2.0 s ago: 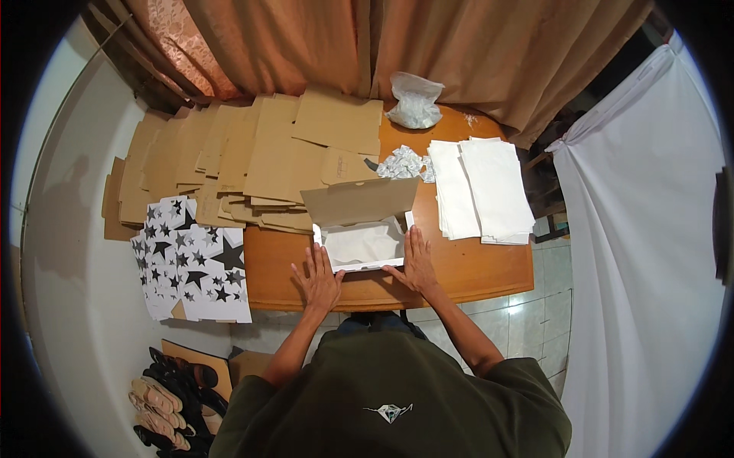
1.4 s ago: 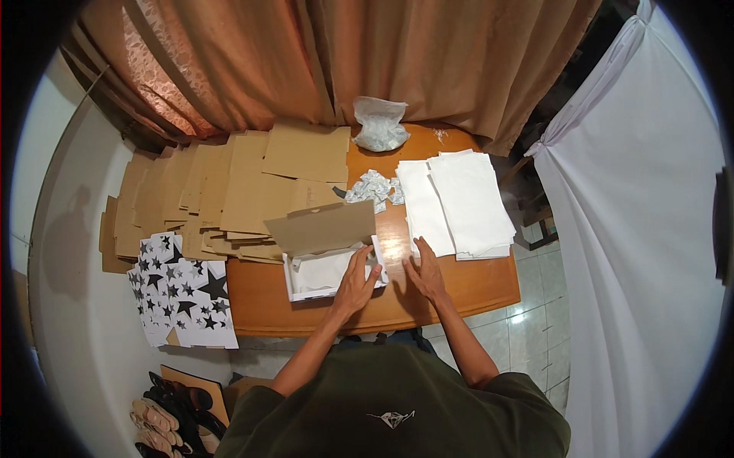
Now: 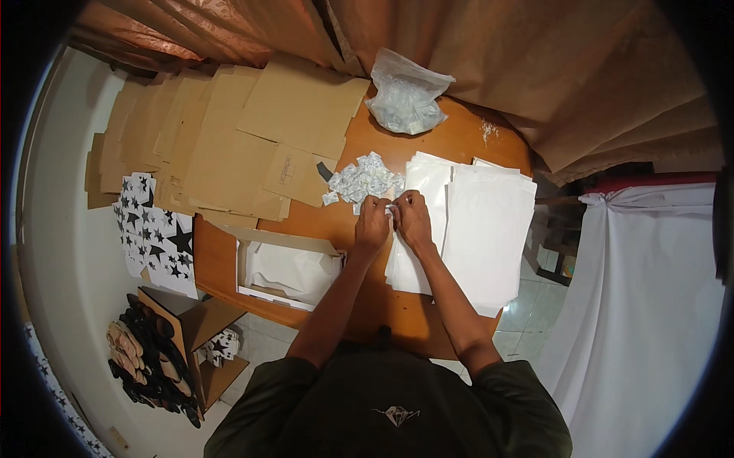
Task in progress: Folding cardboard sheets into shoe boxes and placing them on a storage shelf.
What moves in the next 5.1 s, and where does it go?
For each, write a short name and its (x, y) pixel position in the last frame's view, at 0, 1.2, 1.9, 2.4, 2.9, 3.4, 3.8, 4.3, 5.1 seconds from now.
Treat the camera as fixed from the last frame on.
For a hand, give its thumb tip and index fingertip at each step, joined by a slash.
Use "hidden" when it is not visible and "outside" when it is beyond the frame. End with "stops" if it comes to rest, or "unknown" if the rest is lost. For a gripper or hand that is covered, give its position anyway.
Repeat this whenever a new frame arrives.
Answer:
white star-patterned shoe box: (287, 266) (287, 266) (260, 280) (269, 285) (293, 266) (295, 264) stops
left hand: (389, 215)/(389, 202) (281, 275)/(272, 254) (239, 219)/(244, 211) (262, 285)/(259, 273) (281, 290)/(286, 281) (284, 287)/(289, 281) (286, 291)/(290, 283) (291, 291)/(292, 282) (292, 292)/(293, 281)
right hand: (396, 208)/(397, 200) (303, 273)/(302, 258) (270, 232)/(270, 219) (281, 290)/(281, 285) (300, 294)/(299, 286) (306, 299)/(298, 288) stops

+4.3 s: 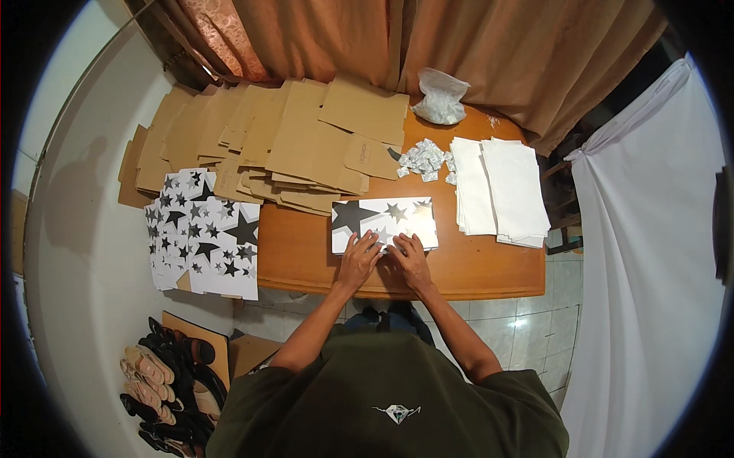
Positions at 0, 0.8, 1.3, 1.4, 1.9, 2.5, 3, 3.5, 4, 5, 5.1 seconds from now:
left hand: (379, 256)/(379, 246) (378, 258)/(380, 246) (370, 253)/(363, 230) (371, 252)/(365, 229) (373, 256)/(380, 247) (380, 257)/(380, 249) (380, 262)/(381, 247) (370, 257)/(375, 244) (368, 258)/(375, 246) (383, 259)/(381, 245) (384, 256)/(383, 243)

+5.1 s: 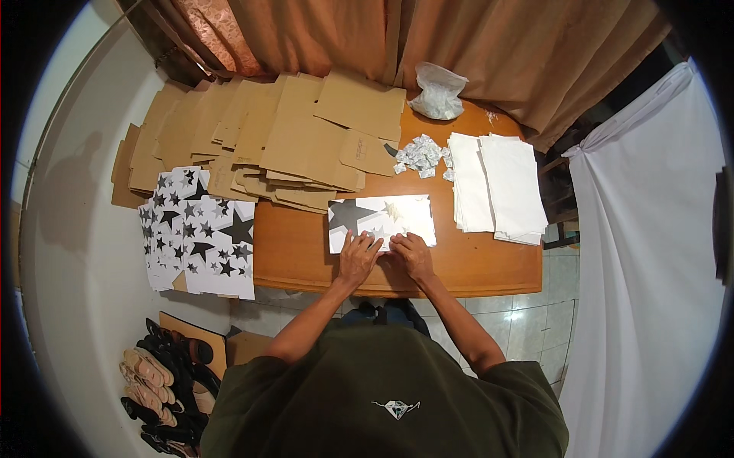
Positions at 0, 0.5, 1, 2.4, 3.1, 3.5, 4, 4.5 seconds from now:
white star-patterned shoe box: (381, 224) (378, 224) (372, 227) (333, 388) outside hidden hidden hidden
left hand: (381, 255)/(380, 241) (390, 259)/(383, 237) (426, 265)/(402, 254) (376, 403)/(342, 425) outside unknown
right hand: (393, 252)/(393, 243) (399, 243)/(398, 231) (416, 208)/(413, 193) (383, 350)/(353, 345) outside unknown

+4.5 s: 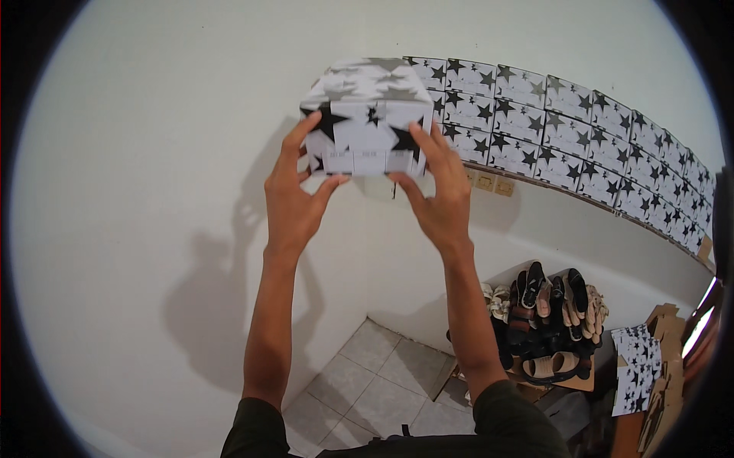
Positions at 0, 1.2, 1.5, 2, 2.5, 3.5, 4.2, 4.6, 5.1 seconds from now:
white star-patterned shoe box: (367, 120) (365, 38) (372, 37) (380, 37) (375, 40) (382, 42) stops
left hand: (347, 181)/(315, 118) (357, 60)/(347, 38) (365, 56)/(357, 38) (370, 54)/(363, 39) (369, 54)/(361, 41) (383, 71)/(367, 46) (385, 71)/(381, 54) (383, 71)/(379, 53) (376, 75)/(365, 55)
right hand: (395, 175)/(415, 127) (378, 54)/(383, 29) (383, 51)/(387, 30) (389, 52)/(394, 33) (385, 50)/(387, 34) (389, 73)/(392, 51) (388, 75)/(397, 55) (388, 74)/(400, 54) (384, 84)/(395, 61)

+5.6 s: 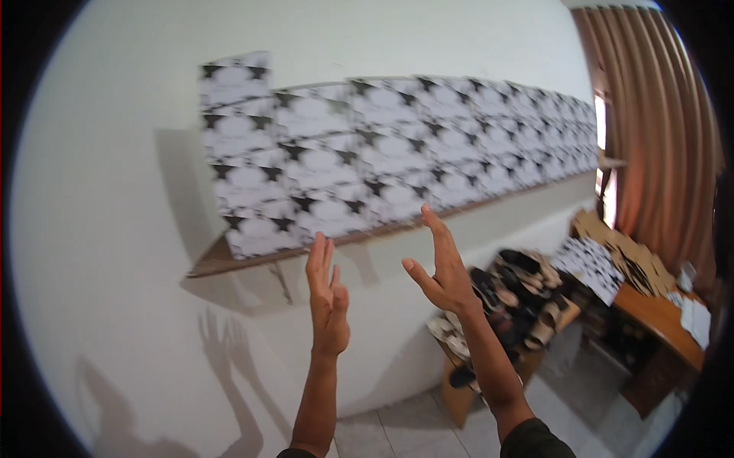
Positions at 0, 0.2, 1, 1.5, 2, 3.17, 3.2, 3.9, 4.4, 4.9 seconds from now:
white star-patterned cardboard box blank: (594, 273) (594, 273) (594, 273) (594, 273) (594, 273) (595, 286) (596, 285) (603, 270) (622, 247) (656, 259)
left hand: (342, 288)/(317, 238) (457, 333)/(434, 296) (614, 323)/(606, 314) (614, 293)/(608, 290) (612, 288)/(603, 288) (592, 300)/(582, 300) (592, 300)/(582, 299) (595, 288)/(587, 281) (616, 257)/(606, 253) (653, 256)/(646, 250)
right hand: (406, 262)/(429, 210) (516, 307)/(533, 268) (638, 336)/(648, 323) (635, 305)/(641, 297) (631, 290)/(633, 285) (610, 297)/(611, 292) (610, 297)/(612, 292) (620, 272)/(620, 269) (640, 251)/(639, 249) (673, 275)/(673, 276)

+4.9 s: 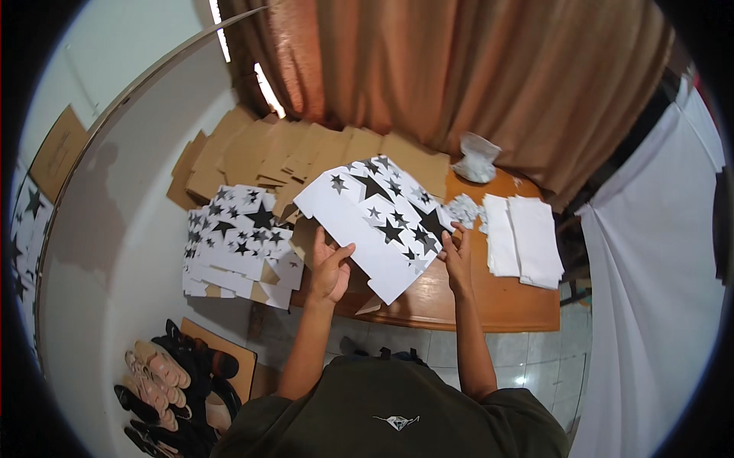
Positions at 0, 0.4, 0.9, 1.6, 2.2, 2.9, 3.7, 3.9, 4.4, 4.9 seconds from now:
white star-patterned cardboard box blank: (376, 227) (457, 263) (510, 272) (465, 241) (466, 263) (466, 261) (464, 256) (468, 258) stops
left hand: (354, 247)/(333, 216) (466, 276)/(453, 242) (517, 296)/(517, 261) (458, 253)/(422, 229) (446, 274)/(435, 241) (452, 275)/(449, 242) (431, 278)/(437, 243) (433, 282)/(442, 247) (438, 274)/(442, 237) (446, 268)/(452, 238)
right hand: (445, 233)/(447, 225) (471, 305)/(491, 272) (490, 301)/(508, 279) (471, 266)/(474, 265) (460, 285)/(489, 263) (466, 283)/(480, 265) (480, 267)/(483, 250) (478, 264)/(489, 242) (465, 232)/(461, 213) (482, 272)/(488, 257)

